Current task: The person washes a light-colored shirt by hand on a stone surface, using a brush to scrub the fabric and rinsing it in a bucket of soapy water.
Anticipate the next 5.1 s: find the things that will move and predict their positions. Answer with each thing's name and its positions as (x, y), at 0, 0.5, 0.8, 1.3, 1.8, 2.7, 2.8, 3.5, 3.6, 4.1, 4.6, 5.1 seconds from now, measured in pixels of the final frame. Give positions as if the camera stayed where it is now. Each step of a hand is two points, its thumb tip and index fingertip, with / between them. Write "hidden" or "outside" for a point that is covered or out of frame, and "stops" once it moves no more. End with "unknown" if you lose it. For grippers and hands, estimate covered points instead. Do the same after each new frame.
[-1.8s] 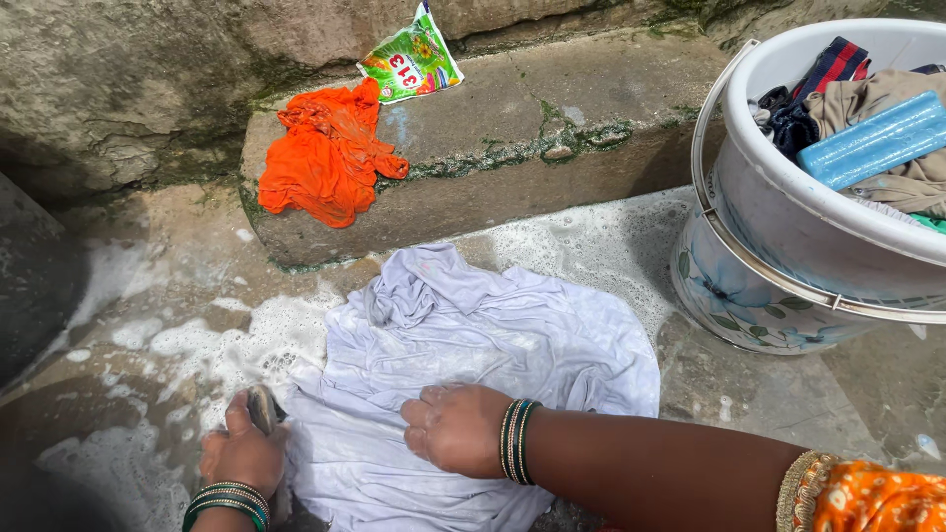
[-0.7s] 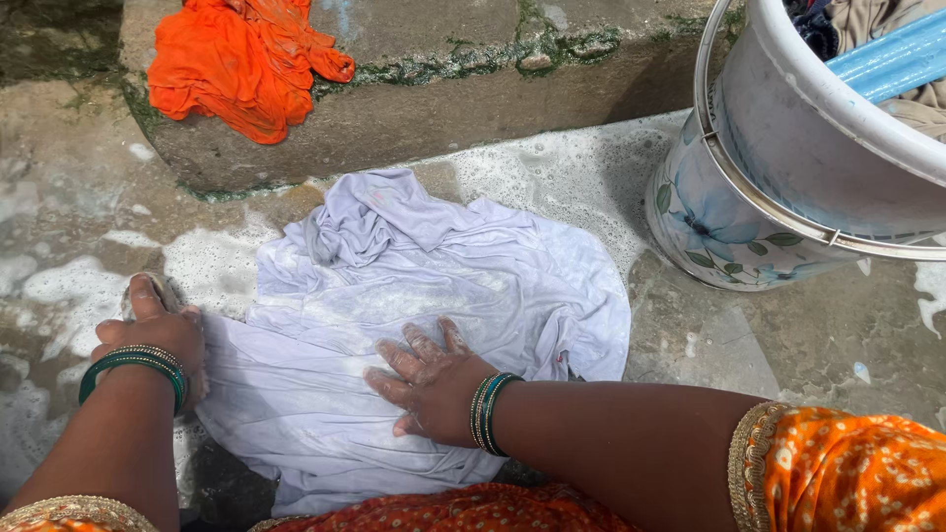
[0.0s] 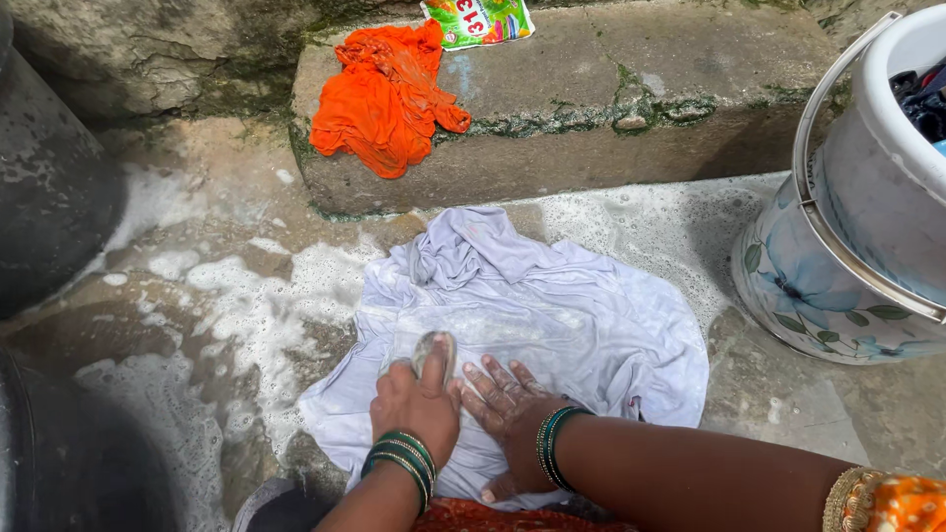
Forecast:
pale lavender shirt: (510, 340) (501, 352) (521, 347) (507, 403) outside (511, 390) (510, 407) (523, 410) (529, 405) (515, 390) (520, 397) (553, 395)
wooden scrub brush: (433, 365) (276, 372) (295, 365) (269, 400) (269, 400) (269, 400) (271, 374) (329, 347) (334, 337) (315, 334) (310, 345) (567, 263)
left hand: (458, 388)/(439, 342) (295, 385)/(261, 346) (320, 381)/(281, 340) (408, 428)/(423, 381) (380, 529)/(389, 491) (385, 301)/(370, 265) (312, 394)/(287, 360) (305, 380)/(286, 332) (332, 398)/(323, 338) (315, 368)/(264, 332) (335, 378)/(266, 351) (571, 327)/(525, 221)
right hand: (489, 502)/(461, 388) (419, 388)/(418, 364) (422, 383)/(417, 361) (447, 356)/(443, 340) (519, 400)/(507, 385) (479, 382)/(424, 413) (491, 348)/(427, 390) (512, 330)/(464, 342) (506, 331)/(458, 339) (516, 312)/(456, 344) (525, 300)/(451, 355) (582, 293)/(503, 299)

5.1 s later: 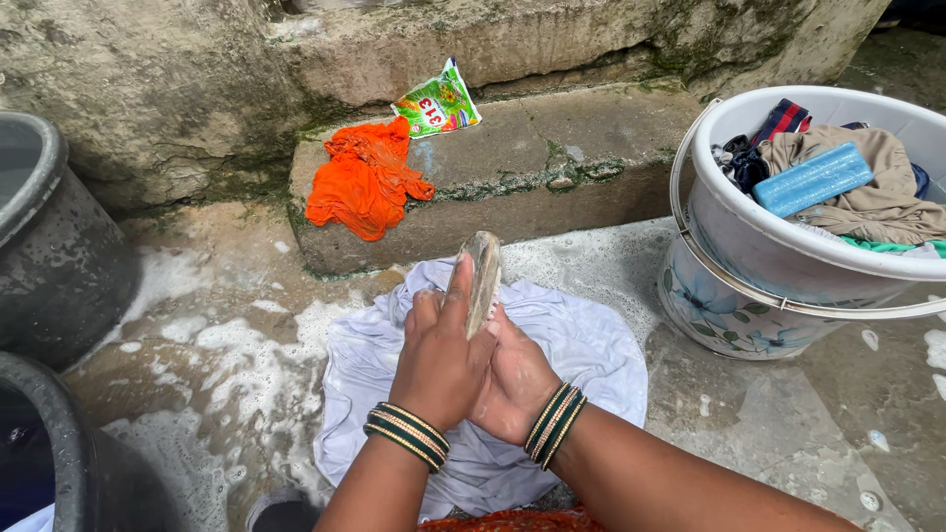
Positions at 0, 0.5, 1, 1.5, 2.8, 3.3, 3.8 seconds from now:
pale lavender shirt: (480, 384) (477, 389) (475, 372) (477, 384) (468, 398) (484, 396) (422, 402)
wooden scrub brush: (482, 284) (410, 383) (379, 402) (348, 372) (420, 289) (464, 279) (509, 356)
left hand: (487, 329)/(448, 255) (433, 419)/(396, 356) (382, 393)/(394, 362) (367, 402)/(355, 357) (436, 282)/(393, 245) (479, 284)/(437, 246) (524, 386)/(486, 322)
right hand: (497, 305)/(439, 314) (514, 285)/(454, 287) (470, 310)/(441, 306) (468, 346)/(481, 345) (441, 318)/(418, 348) (492, 315)/(463, 327) (512, 298)/(489, 311)

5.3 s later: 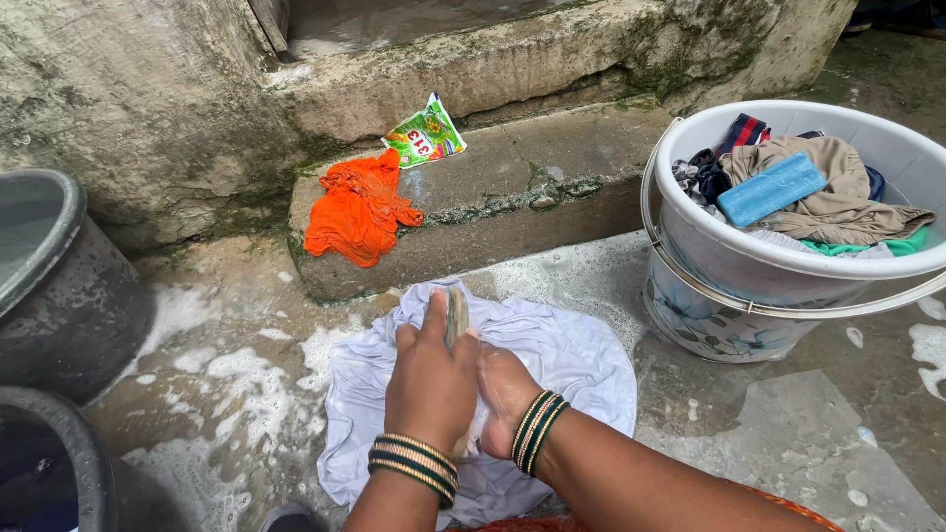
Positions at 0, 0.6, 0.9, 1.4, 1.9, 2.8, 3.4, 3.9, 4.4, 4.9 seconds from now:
pale lavender shirt: (485, 396) (485, 403) (486, 393) (472, 383) (469, 387) (459, 382) (484, 396) (465, 385) (488, 390) (476, 386)
wooden scrub brush: (457, 328) (453, 300) (449, 311) (416, 412) (380, 411) (483, 387) (432, 382) (510, 327) (472, 430) (369, 399)
left hand: (467, 339)/(431, 300) (472, 318)/(435, 269) (464, 336)/(428, 289) (406, 381)/(429, 369) (374, 381)/(383, 348) (503, 404)/(458, 353) (419, 350)/(426, 321) (524, 331)/(488, 285) (484, 417)/(459, 354) (372, 376)/(342, 365)
right hand: (466, 336)/(439, 362) (467, 349)/(443, 355) (462, 346)/(436, 357) (480, 305)/(452, 314) (478, 314)/(467, 315) (471, 321)/(457, 347) (480, 306)/(486, 349) (493, 307)/(480, 327) (478, 296)/(427, 313) (447, 481)/(436, 389)

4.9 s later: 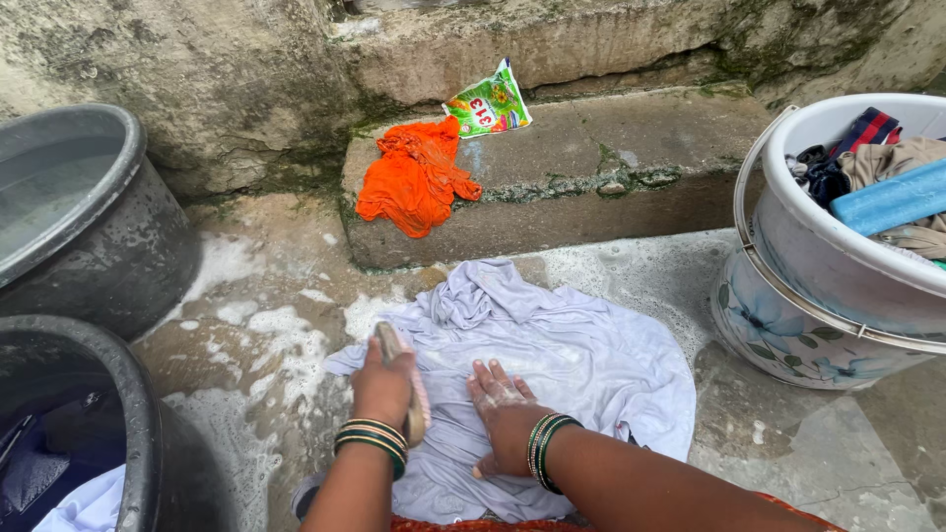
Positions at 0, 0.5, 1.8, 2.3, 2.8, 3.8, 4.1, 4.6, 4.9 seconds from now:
pale lavender shirt: (517, 377) (503, 376) (475, 385) (478, 374) (484, 367) (473, 373) (460, 385) (440, 415) (448, 391)
wooden scrub brush: (404, 378) (335, 300) (407, 316) (448, 321) (449, 260) (384, 274) (345, 320) (324, 349) (324, 349)
left hand: (409, 356)/(377, 340) (353, 350)/(327, 321) (410, 376)/(386, 346) (477, 385)/(457, 349) (459, 332)/(433, 296) (369, 320)/(348, 310) (341, 368)/(314, 350) (375, 347)/(353, 316) (345, 285)/(349, 283)
right hand: (481, 474)/(474, 375) (516, 501)/(472, 424) (541, 437)/(500, 403) (549, 422)/(505, 390) (544, 431)/(527, 384) (560, 385)/(554, 336) (563, 357)/(544, 336) (495, 381)/(513, 380) (504, 310)/(510, 318)

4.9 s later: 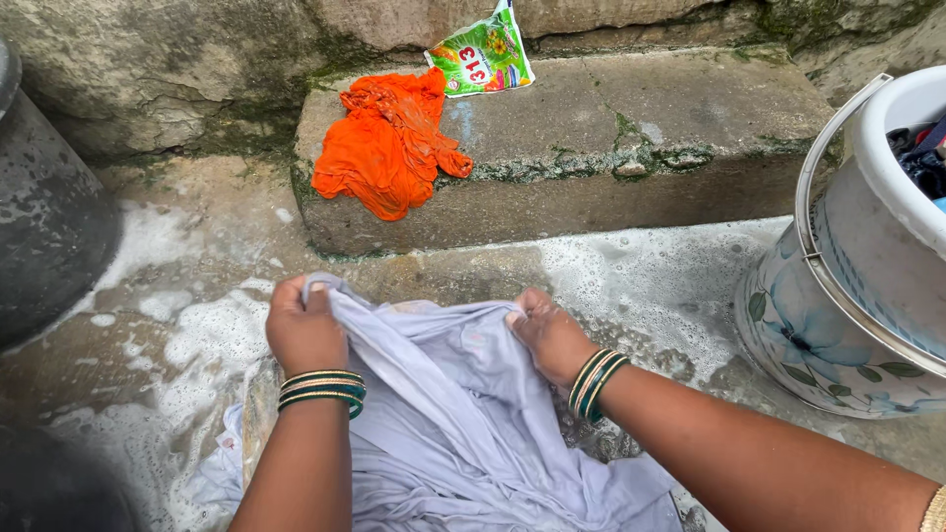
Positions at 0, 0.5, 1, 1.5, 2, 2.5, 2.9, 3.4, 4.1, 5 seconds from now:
pale lavender shirt: (443, 414) (426, 399) (420, 408) (427, 413) (427, 414) (426, 421) (422, 420) (423, 426) (421, 431) (440, 431)
left hand: (319, 283)/(324, 280) (362, 385)/(345, 371) (520, 409)/(511, 375) (526, 380)/(515, 367) (535, 390)/(528, 388) (528, 404)/(525, 411) (523, 363)/(519, 369) (511, 387)/(513, 371) (508, 371)/(510, 365) (312, 320)/(277, 300)
right hand: (510, 317)/(516, 325) (503, 450)/(485, 422) (537, 389)/(532, 351) (541, 360)/(545, 354) (559, 347)/(553, 332) (551, 349)/(551, 334) (536, 350)/(545, 341) (530, 360)/(542, 350) (539, 359)/(541, 344) (537, 373)/(528, 367)

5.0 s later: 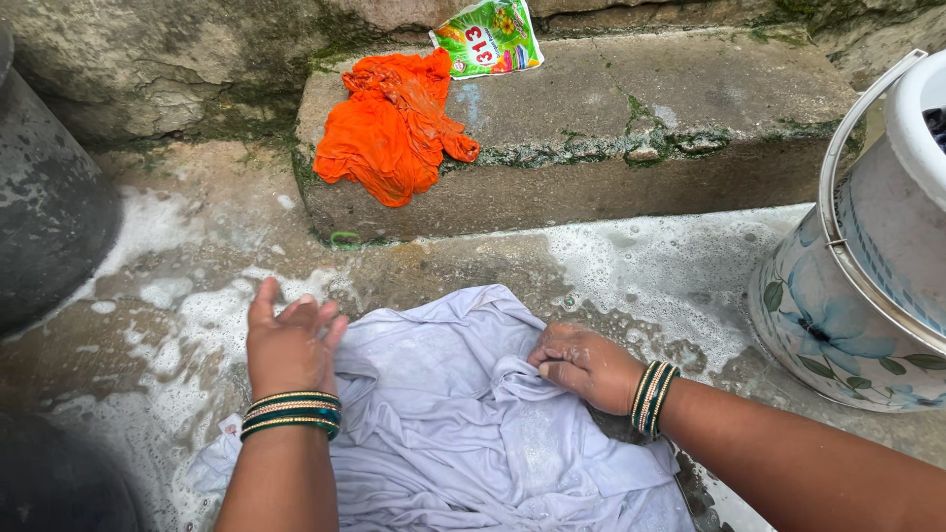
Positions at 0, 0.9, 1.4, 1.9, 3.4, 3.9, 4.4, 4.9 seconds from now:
pale lavender shirt: (443, 421) (427, 408) (445, 401) (445, 394) (464, 406) (434, 415) (384, 375) (423, 407)
wooden scrub brush: hidden (224, 336) (252, 425) (288, 345) (395, 341) (387, 328) (457, 323) (359, 318)
left hand: (309, 307)/(273, 286) (232, 321)/(120, 238) (296, 401)/(225, 293) (294, 391)/(254, 289) (408, 360)/(380, 331) (395, 353)/(370, 327) (471, 344)/(441, 310) (378, 336)/(349, 323)
right hand: (544, 363)/(534, 355) (463, 483)/(434, 413) (499, 384)/(499, 342) (457, 383)/(461, 367) (585, 421)/(575, 339) (547, 432)/(540, 358) (535, 456)/(527, 440) (510, 452)/(505, 374)

